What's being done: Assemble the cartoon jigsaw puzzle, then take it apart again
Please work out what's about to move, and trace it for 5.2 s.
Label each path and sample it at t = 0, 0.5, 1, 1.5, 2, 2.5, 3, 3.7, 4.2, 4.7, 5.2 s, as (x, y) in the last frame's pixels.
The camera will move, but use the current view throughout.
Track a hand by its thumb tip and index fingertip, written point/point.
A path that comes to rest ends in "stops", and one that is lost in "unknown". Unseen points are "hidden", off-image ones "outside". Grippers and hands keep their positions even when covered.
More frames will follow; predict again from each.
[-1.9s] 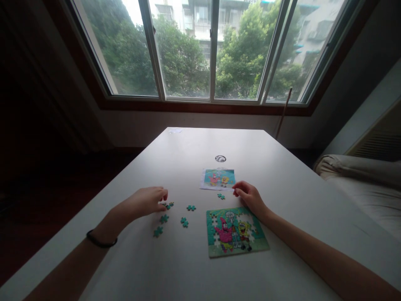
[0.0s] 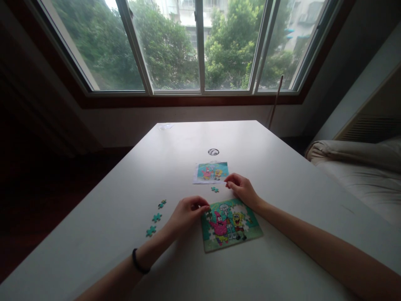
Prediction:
left hand: (210, 207)/(210, 209) (209, 209)/(209, 211) (209, 209)/(209, 209) (208, 210)/(209, 211) (209, 207)/(209, 210) (208, 208)/(208, 210) (208, 209)/(208, 210) (207, 208)/(208, 210) (208, 211)/(208, 213) (202, 213)/(207, 214) (203, 215)/(205, 219)
right hand: (229, 183)/(225, 182) (230, 184)/(225, 183) (229, 184)/(225, 183) (229, 184)/(225, 183) (229, 184)/(225, 183) (223, 214)/(217, 216) (221, 230)/(215, 232) (219, 227)/(216, 230) stops

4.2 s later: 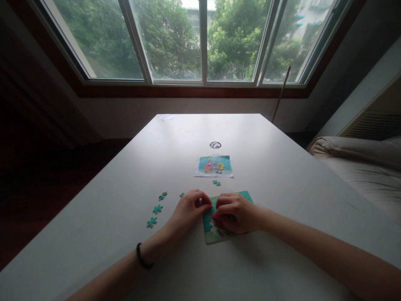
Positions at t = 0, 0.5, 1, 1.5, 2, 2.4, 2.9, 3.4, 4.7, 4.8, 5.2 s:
green and yellow puzzle piece: (163, 196) (163, 196) (163, 196) (163, 196) (163, 196) (165, 194) (167, 193) (167, 193) (200, 190) (205, 193) (218, 204)
left hand: (210, 204)/(210, 205) (203, 205)/(208, 206) (205, 208)/(207, 211) (199, 201)/(198, 207) (160, 198)/(160, 197) (159, 196)/(162, 196) (161, 196)/(164, 195) (161, 196)/(168, 194) (198, 189)/(198, 192) (202, 192)/(200, 196) (215, 220)/(210, 226)
right hand: (221, 220)/(217, 222) (222, 219)/(217, 222) (222, 218)/(217, 221) (223, 221)/(219, 224) (222, 218)/(217, 221) (239, 169)/(235, 167) (239, 169)/(234, 168) (238, 170)/(234, 169) (232, 176)/(228, 176) (225, 184)/(221, 185) (219, 200)/(222, 201)

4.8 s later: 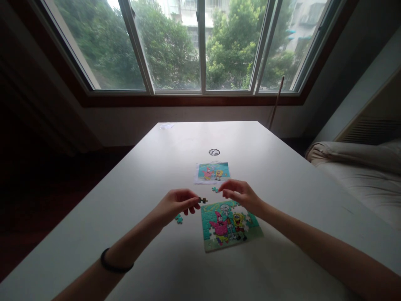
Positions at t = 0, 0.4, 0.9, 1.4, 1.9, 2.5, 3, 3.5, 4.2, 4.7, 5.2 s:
green and yellow puzzle piece: (204, 201) (216, 212) (237, 193) (240, 200) (241, 202) (242, 205) (241, 206) (241, 206) (241, 219) stops
left hand: (201, 200)/(199, 204) (214, 228)/(209, 234) (241, 293)/(255, 268) outside/(259, 267) (245, 293)/(255, 263) (235, 274)/(251, 257) (236, 272)/(251, 257) stops
right hand: (223, 192)/(220, 192) (218, 208)/(221, 209) (238, 187)/(239, 189) (241, 197)/(241, 197) (242, 199)/(243, 198) (243, 203)/(243, 202) (243, 204)/(243, 202) (242, 205)/(242, 203) (241, 220)/(240, 216) (243, 224)/(242, 217) (243, 224)/(243, 216)

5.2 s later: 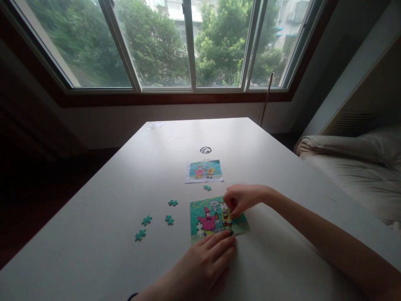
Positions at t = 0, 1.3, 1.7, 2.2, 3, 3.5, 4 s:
teal puzzle piece: (207, 188) (212, 189) (212, 189) (212, 191) (213, 195) (221, 187) (225, 198)
right hand: (234, 219)/(234, 212) (216, 190)/(217, 185) (215, 191)/(215, 188) (216, 190)/(216, 192) (216, 195)/(216, 193) (218, 186)/(218, 183) (227, 196)/(226, 194)

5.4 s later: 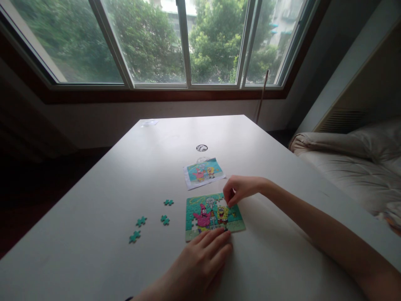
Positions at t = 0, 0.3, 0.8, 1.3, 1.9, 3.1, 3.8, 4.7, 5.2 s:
teal puzzle piece: (228, 206) (228, 206) (228, 206) (228, 206) (228, 206) (229, 206) (219, 187) stops
left hand: (221, 262)/(236, 250) (222, 264)/(236, 252) (222, 264)/(236, 252) (221, 263)/(235, 251) (222, 263)/(235, 252) (223, 262)/(236, 251) (223, 264)/(236, 249) (164, 219)/(169, 220) (162, 219)/(165, 220)
right hand: (230, 208)/(228, 205) (230, 208)/(229, 206) (231, 207)/(229, 206) (230, 208)/(229, 206) (230, 206)/(228, 206) (230, 207)/(228, 205) (219, 183)/(222, 182) (219, 174)/(220, 177) (219, 175)/(220, 177)

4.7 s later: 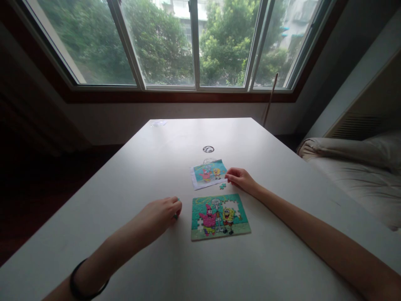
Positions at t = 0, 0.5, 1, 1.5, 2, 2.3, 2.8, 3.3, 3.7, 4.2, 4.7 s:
teal puzzle piece: (175, 217) (171, 217) (168, 218) (164, 218) (161, 218) (161, 217) (181, 217) (207, 217) (220, 221) (235, 208) (235, 208)
left hand: (171, 216)/(176, 218) (170, 216)/(172, 217) (170, 216)/(175, 217) (161, 221)/(165, 220) (156, 223)/(161, 218) (156, 221)/(160, 220) (162, 219)/(163, 220) (206, 223)/(203, 220) (213, 232)/(214, 235) (222, 267)/(241, 249) (222, 262)/(240, 248)
right hand: (225, 176)/(226, 179) (226, 176)/(227, 179) (226, 177)/(226, 179) (225, 177)/(225, 180) (225, 177)/(226, 180) (225, 177)/(226, 180) (225, 177)/(226, 180) (215, 223)/(213, 219) (220, 218)/(219, 217) (236, 207)/(236, 206) (237, 206)/(235, 204)

